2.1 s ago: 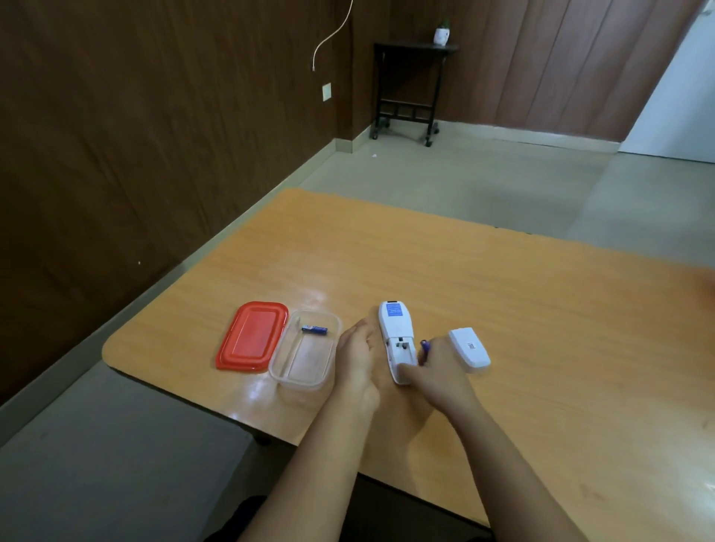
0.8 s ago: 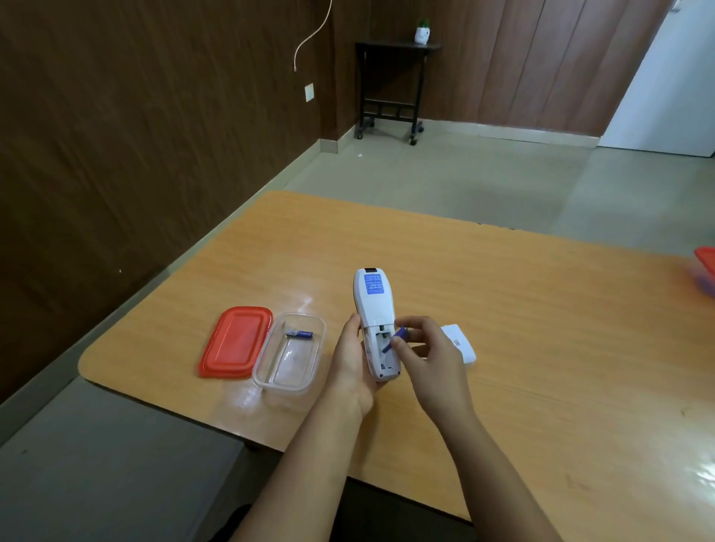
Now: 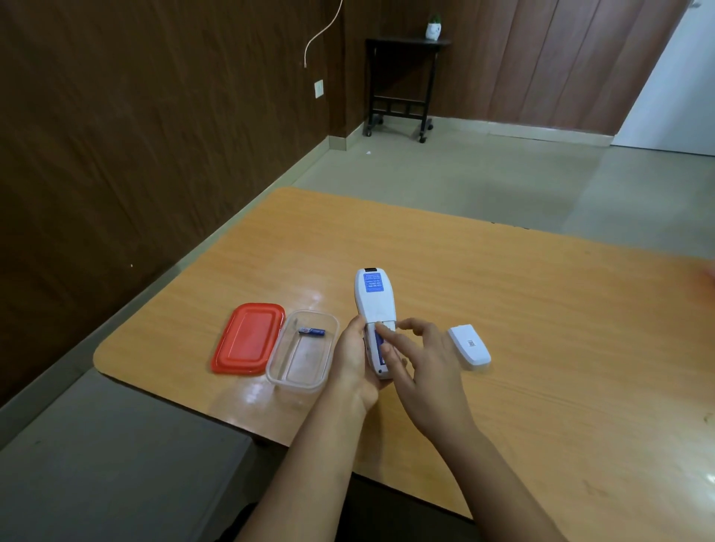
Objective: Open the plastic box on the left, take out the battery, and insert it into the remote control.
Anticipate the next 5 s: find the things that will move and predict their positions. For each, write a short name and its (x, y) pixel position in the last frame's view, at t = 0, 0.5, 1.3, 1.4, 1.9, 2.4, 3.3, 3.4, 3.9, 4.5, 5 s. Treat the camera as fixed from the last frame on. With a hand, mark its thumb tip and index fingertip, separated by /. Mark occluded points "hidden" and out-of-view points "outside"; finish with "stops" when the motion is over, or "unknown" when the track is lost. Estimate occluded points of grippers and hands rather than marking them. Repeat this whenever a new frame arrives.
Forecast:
white remote control: (377, 321) (310, 310) (247, 311) (250, 310) (351, 310) (377, 309) (387, 318) (381, 318) (387, 325) (384, 317) (382, 316)
blue battery: (380, 349) (319, 331) (266, 329) (268, 329) (358, 339) (384, 337) (390, 355) (386, 351) (394, 352) hidden hidden
blue battery: (312, 331) (312, 333) (313, 336) (319, 327) (392, 336) (397, 337) (399, 351) (395, 349) (404, 349) hidden hidden
white battery cover: (469, 345) (469, 345) (469, 345) (469, 345) (469, 345) (469, 345) (469, 345) (469, 345) (457, 341) (414, 345) (405, 342)
left hand: (369, 315)/(390, 319) (303, 304)/(325, 304) (238, 310)/(250, 304) (242, 308)/(256, 303) (323, 302)/(360, 302) (357, 302)/(388, 302) (394, 339)/(391, 306) (391, 333)/(388, 307) (374, 308)/(400, 315) (367, 301)/(395, 306) (379, 311)/(393, 311)
right hand: (387, 345)/(376, 325) (390, 333)/(372, 331) (308, 329)/(318, 321) (315, 321)/(319, 319) (388, 343)/(390, 336) (392, 340)/(394, 336) (397, 357)/(399, 345) (408, 346)/(406, 336) (447, 341)/(464, 323) (392, 349)/(404, 325) (388, 354)/(397, 324)

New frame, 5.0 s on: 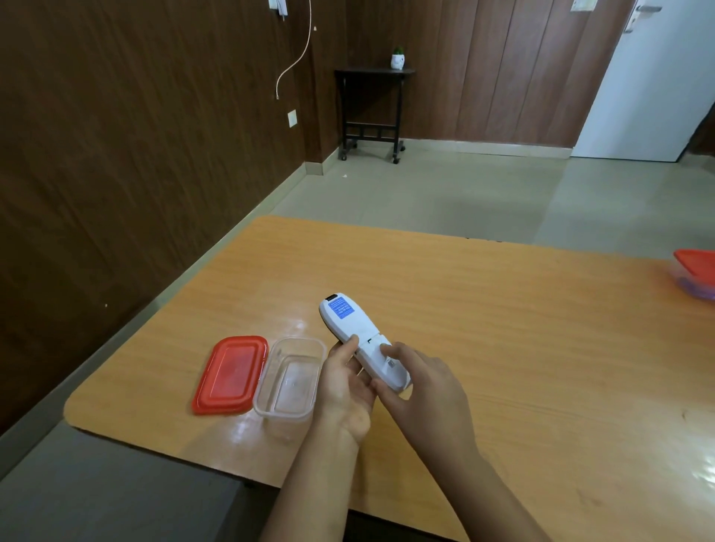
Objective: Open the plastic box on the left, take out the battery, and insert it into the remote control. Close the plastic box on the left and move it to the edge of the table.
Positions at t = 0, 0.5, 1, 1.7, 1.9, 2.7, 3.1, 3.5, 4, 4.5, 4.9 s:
white remote control: (364, 341) (365, 330) (361, 330) (421, 360) (410, 362) (409, 376) (417, 382) stops
white battery cover: (389, 365) (387, 355) (380, 353) hidden hidden hidden hidden hidden hidden hidden hidden
red plastic lid: (230, 374) (230, 374) (230, 374) (230, 374) (230, 374) (239, 365) (234, 370) (291, 341) (345, 368) (328, 385) (328, 386)
clear plastic box: (289, 380) (289, 380) (289, 380) (289, 380) (289, 380) (289, 380) (289, 380) (289, 380) (296, 380) (325, 404) (327, 404)
left hand: (361, 337)/(375, 334) (372, 337)/(362, 317) (362, 332)/(360, 322) (402, 342)/(406, 341) (396, 350)/(379, 335) (248, 364)/(229, 342) (257, 384)/(222, 363) (257, 348)/(292, 345) (275, 375)/(270, 357) (300, 381)/(299, 380) (303, 373)/(299, 375)
right hand: (373, 379)/(380, 348) (391, 370)/(382, 364) (383, 368)/(382, 365) (428, 387)/(415, 387) (420, 375)/(420, 361) (385, 382)/(406, 342) (333, 404)/(340, 378) (340, 351)/(340, 344) (361, 371)/(359, 352) (350, 379)/(350, 376) (352, 387)/(342, 369)

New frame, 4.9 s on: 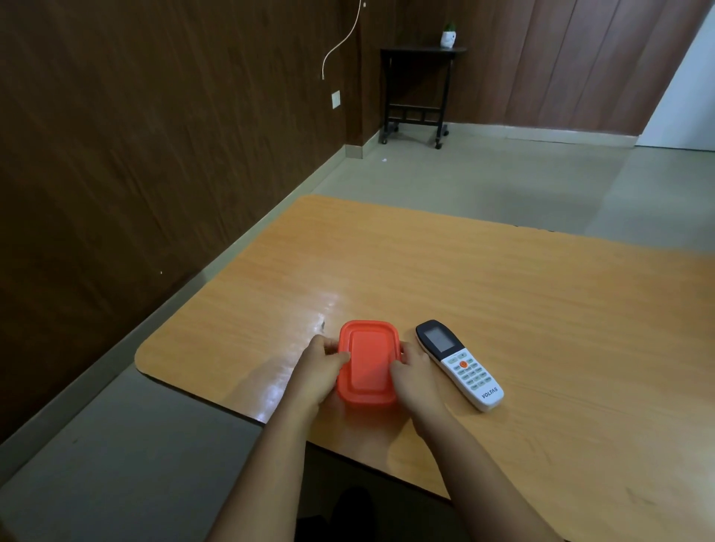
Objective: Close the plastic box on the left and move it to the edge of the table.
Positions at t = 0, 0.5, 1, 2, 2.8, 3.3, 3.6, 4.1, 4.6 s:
white remote control: (459, 363) (459, 363) (459, 363) (459, 363) (459, 363) (459, 363) (459, 363) (489, 344) (505, 319)
red plastic lid: (369, 361) (371, 369) (362, 353) (336, 327) (209, 314) (203, 313) stops
clear plastic box: (369, 377) (371, 383) (362, 368) (336, 339) (212, 327) (205, 327) stops
left hand: (347, 345)/(343, 346) (344, 315)/(356, 344) (329, 310)/(343, 335) (348, 350)/(311, 316) (223, 335)/(186, 311) (279, 323)/(270, 305) (388, 355)/(386, 343) (426, 352)/(423, 339) (451, 354)/(446, 339)
right hand: (395, 362)/(384, 345) (395, 326)/(382, 344) (392, 331)/(376, 358) (374, 336)/(367, 356) (349, 391)/(360, 356) (360, 384)/(368, 363) (449, 359)/(453, 348) (472, 352)/(501, 342) (486, 324)/(520, 319)

